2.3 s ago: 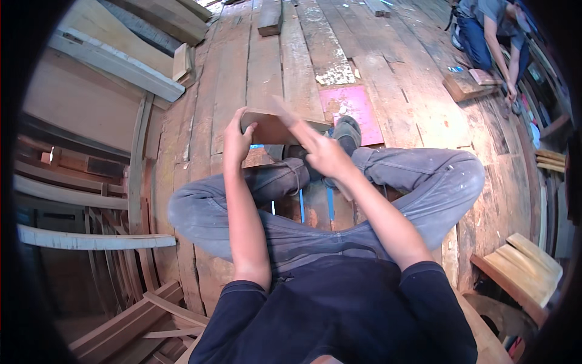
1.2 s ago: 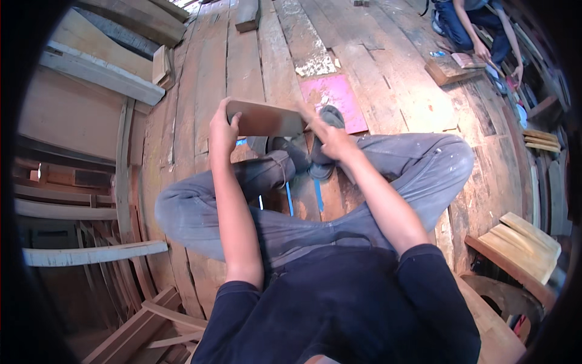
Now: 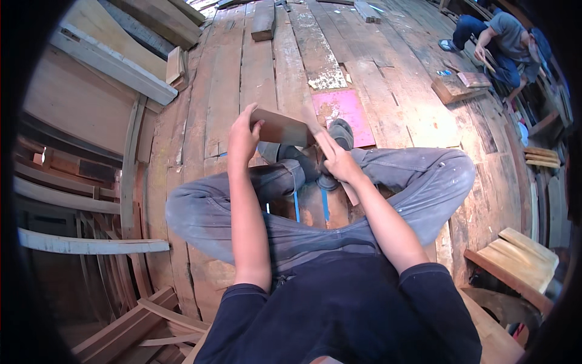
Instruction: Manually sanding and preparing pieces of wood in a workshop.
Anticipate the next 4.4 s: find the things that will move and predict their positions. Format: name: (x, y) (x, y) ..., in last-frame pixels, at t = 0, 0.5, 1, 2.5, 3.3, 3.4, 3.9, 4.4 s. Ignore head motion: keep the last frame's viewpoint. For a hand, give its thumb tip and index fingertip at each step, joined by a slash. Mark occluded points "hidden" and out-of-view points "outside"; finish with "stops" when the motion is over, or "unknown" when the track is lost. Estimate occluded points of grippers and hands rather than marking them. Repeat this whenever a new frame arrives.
thick wooden block with paint traces: (282, 129) (283, 129) (281, 130) (276, 136) (286, 133) (287, 133) (285, 139) (276, 140)
wooden sanding stick: (330, 153) (335, 157) (337, 157) (312, 158) (339, 137) (340, 136) (339, 138) (328, 168)
left hand: (261, 121)/(255, 105) (257, 121)/(250, 105) (255, 121)/(248, 105) (260, 128)/(250, 112) (263, 117)/(253, 110) (264, 119)/(253, 111) (268, 123)/(251, 98) (229, 106)/(237, 100)
right hand: (326, 159)/(323, 128) (326, 163)/(335, 137) (330, 154)/(338, 134) (312, 166)/(308, 144) (339, 139)/(344, 122) (340, 139)/(345, 121) (340, 137)/(344, 125) (322, 159)/(324, 151)

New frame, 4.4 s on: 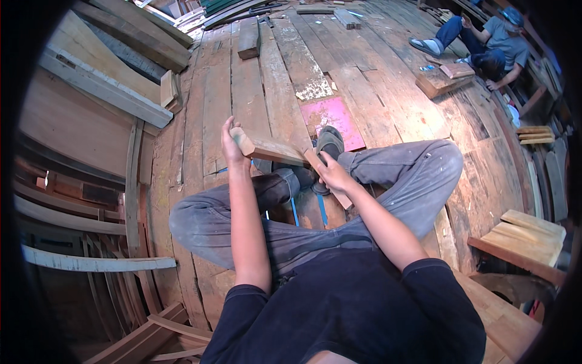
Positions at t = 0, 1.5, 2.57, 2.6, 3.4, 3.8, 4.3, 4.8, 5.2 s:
wooden sanding stick: (324, 173) (305, 170) (316, 177) (313, 179) (311, 159) (308, 157) (306, 159) (314, 168) (307, 152)
left hand: (225, 121)/(232, 115) (231, 129)/(238, 120) (226, 134)/(230, 126) (224, 134)/(228, 126) (237, 114)/(238, 107) (279, 123)/(251, 102) (281, 126)/(261, 106) (268, 118)/(265, 117) (244, 112)/(253, 105)
right hand: (316, 164)/(319, 157) (297, 184)/(294, 151) (314, 185)/(304, 155) (312, 185)/(300, 154) (316, 170)/(303, 146) (310, 168)/(301, 148) (309, 171)/(300, 147) (319, 162)/(307, 151) (293, 131)/(293, 117)

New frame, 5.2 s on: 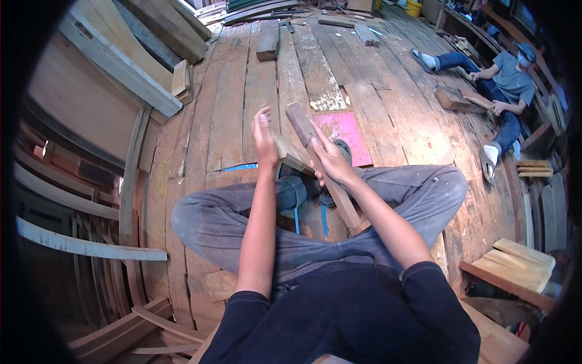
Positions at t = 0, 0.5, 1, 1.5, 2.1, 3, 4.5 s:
thick wooden block with paint traces: (292, 156) (274, 153) (273, 152) (270, 156) (279, 156) (285, 158) (278, 157)
wooden sanding stick: (322, 164) (311, 182) (303, 173) (305, 176) (313, 181) (314, 171) (314, 183)
left hand: (266, 115)/(273, 109) (242, 123)/(251, 113) (238, 124)/(251, 113) (239, 125)/(247, 115) (245, 124)/(254, 114) (255, 123)/(266, 115) (244, 126)/(254, 115)
right hand: (312, 141)/(312, 127) (291, 161)/(290, 143) (285, 155)/(284, 129) (285, 159)/(283, 141) (293, 162)/(292, 146) (296, 160)/(294, 140) (296, 168)/(293, 147)

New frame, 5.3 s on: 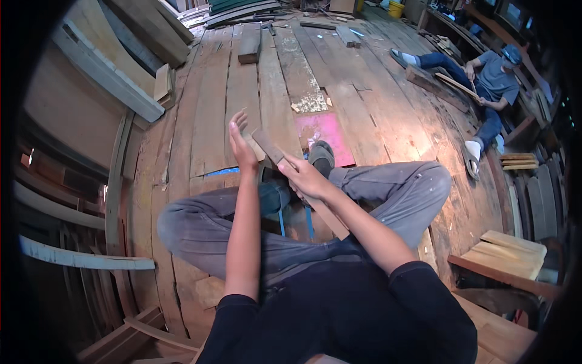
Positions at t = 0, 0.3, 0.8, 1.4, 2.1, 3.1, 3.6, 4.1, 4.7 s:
thick wooden block with paint traces: (263, 157) (257, 157) (252, 153) (270, 156) (258, 158) (272, 154) (299, 145) (269, 159) (259, 154)
wooden sanding stick: (299, 183) (300, 193) (296, 191) (320, 199) (310, 200) (314, 183) (317, 172) (329, 165) (326, 159)
left hand: (230, 125)/(242, 113) (224, 128)/(237, 117) (223, 126)/(235, 114) (222, 125)/(234, 114) (216, 129)/(227, 119) (227, 131)/(233, 122) (319, 155)/(290, 113) (236, 125)/(227, 108) (215, 130)/(217, 112)
right hand: (282, 170)/(280, 154) (280, 178)/(279, 156) (279, 175)/(278, 153) (302, 178)/(304, 160) (291, 183)/(289, 164) (303, 167)/(312, 153) (320, 150)/(315, 151) (337, 144)/(330, 145) (333, 141)/(325, 144)

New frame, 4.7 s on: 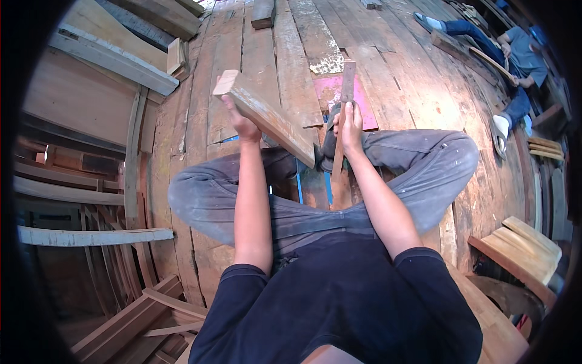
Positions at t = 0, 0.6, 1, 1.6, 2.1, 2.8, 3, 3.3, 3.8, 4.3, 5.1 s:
thick wooden block with paint traces: (268, 118) (262, 121) (264, 119) (259, 118) (255, 113) (215, 116) (214, 120) (199, 125) (207, 129) (242, 112) (234, 115)
wooden sanding stick: (343, 121) (304, 137) (307, 140) (304, 142) (315, 134) (273, 143) (282, 149) (280, 140) (274, 151) (279, 150) (278, 134)
left hand: (219, 97)/(221, 79) (212, 99)/(223, 78) (215, 99)/(222, 80) (212, 101)/(222, 83) (192, 112)/(200, 80) (186, 158)/(164, 104) (177, 155)/(160, 114) (166, 177)/(145, 121) (209, 182)/(158, 121) (199, 176)/(182, 109) (196, 150)/(191, 98)
right hand: (350, 102)/(341, 105) (297, 132)/(301, 122) (298, 132)/(301, 129) (297, 140)/(303, 132) (308, 130)/(312, 119) (266, 139)/(267, 135) (273, 140)/(276, 135) (271, 136)/(274, 127) (268, 152)/(265, 139) (278, 164)/(276, 138) (271, 142)/(275, 126)

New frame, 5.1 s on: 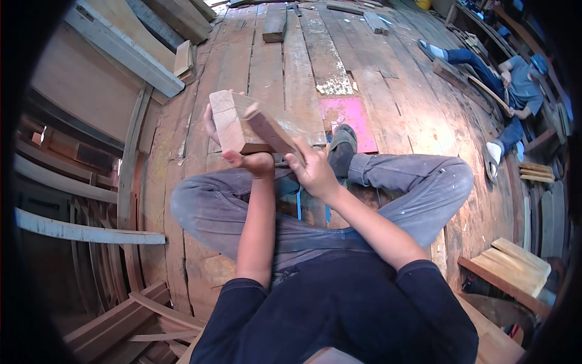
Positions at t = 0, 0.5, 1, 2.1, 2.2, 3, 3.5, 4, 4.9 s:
thick wooden block with paint traces: (255, 126) (261, 121) (224, 139) (241, 142) (265, 131) (291, 146) (289, 150) (286, 167) (305, 152)
wooden sanding stick: (291, 150) (291, 158) (400, 140) (458, 182) (457, 182) (395, 186) (382, 189) (369, 172) (352, 183)
left hand: (216, 156)/(210, 103) (210, 148)/(216, 98) (144, 197)/(145, 123) (145, 185)/(167, 111) (186, 147)/(211, 94) (253, 131)/(272, 118) (252, 150)/(257, 129) (252, 166)/(268, 159) (281, 171)/(284, 149)
right hand: (285, 157)/(287, 142) (287, 163)/(287, 149) (413, 129)/(391, 127) (463, 170)/(470, 160) (462, 171)/(469, 161) (389, 182)/(413, 161) (381, 181)/(384, 171) (365, 169)/(366, 158) (348, 182)/(353, 165)

